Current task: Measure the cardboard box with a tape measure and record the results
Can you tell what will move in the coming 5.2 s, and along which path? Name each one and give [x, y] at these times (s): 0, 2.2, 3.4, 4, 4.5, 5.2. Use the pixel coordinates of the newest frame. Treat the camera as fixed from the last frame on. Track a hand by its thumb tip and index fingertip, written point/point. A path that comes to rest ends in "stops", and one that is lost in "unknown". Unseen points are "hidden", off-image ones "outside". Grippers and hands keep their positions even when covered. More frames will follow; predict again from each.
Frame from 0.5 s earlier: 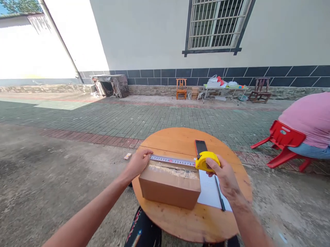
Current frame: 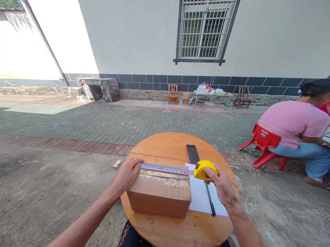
brown cardboard box: [159, 192] [159, 192] [159, 192] [159, 192] [162, 177] [165, 163]
yellow tape measure: [205, 171] hidden hidden [184, 204] [210, 211] [260, 241]
left hand: [140, 163]/[144, 163] [175, 163]/[173, 162] [166, 164]/[168, 168] [170, 161]/[170, 167] unknown

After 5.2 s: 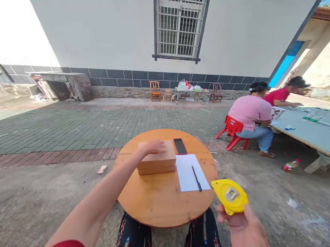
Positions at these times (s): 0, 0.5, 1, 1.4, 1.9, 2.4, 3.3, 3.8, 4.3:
brown cardboard box: [157, 158] [157, 158] [158, 157] [157, 161] [150, 166] stops
yellow tape measure: [230, 196] [203, 188] [204, 189] [220, 197] [192, 190] [183, 196] [149, 185] stops
left hand: [164, 150]/[164, 145] [163, 164]/[162, 150] [164, 160]/[163, 148] [175, 156]/[172, 143] [174, 178]/[175, 188] [157, 163]/[154, 171] [157, 146]/[155, 145] [154, 148]/[152, 151] [152, 147]/[151, 150]
right hand: [241, 202]/[228, 197] [215, 189]/[205, 189] [215, 191]/[206, 191] [231, 201]/[221, 198] [206, 198]/[196, 190] [184, 205]/[184, 189] [142, 190]/[152, 172] unknown

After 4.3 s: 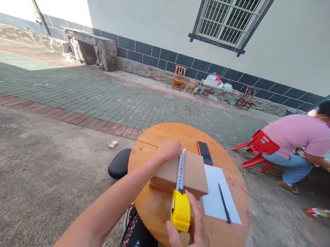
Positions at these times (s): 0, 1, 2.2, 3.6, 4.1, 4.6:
yellow tape measure: [181, 210] [198, 190] [161, 150] stops
black pen: [224, 203] [224, 203] [224, 203] hidden hidden outside
left hand: [181, 148]/[179, 153] [163, 223]/[167, 205] [138, 179]/[125, 164] [221, 246]/[218, 226] outside/[209, 235] outside/[209, 230]
right hand: [173, 217]/[190, 195] [199, 203]/[197, 182] [205, 187]/[198, 181] unknown

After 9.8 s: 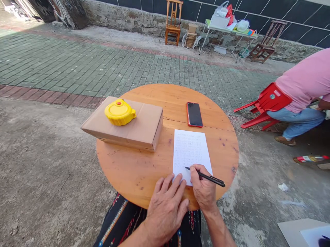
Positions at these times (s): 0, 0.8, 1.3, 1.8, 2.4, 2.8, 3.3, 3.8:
black pen: [205, 176] [208, 177] [207, 177] [212, 177] [208, 176] [208, 176] [209, 177] [213, 176]
right hand: [193, 168]/[189, 171] [195, 167]/[191, 171] [195, 167]/[191, 171] [198, 167]/[194, 171] [196, 167]/[192, 170] [196, 167]/[192, 170] [195, 167]/[192, 171] [204, 166]/[204, 159]

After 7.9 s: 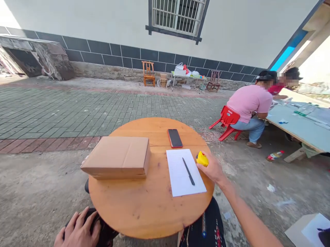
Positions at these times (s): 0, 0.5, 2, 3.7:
yellow tape measure: [202, 160] [202, 160] [207, 189] [195, 207]
right hand: [199, 161]/[201, 152] [187, 166]/[185, 158] [217, 183]/[202, 181] [211, 208]/[190, 189]

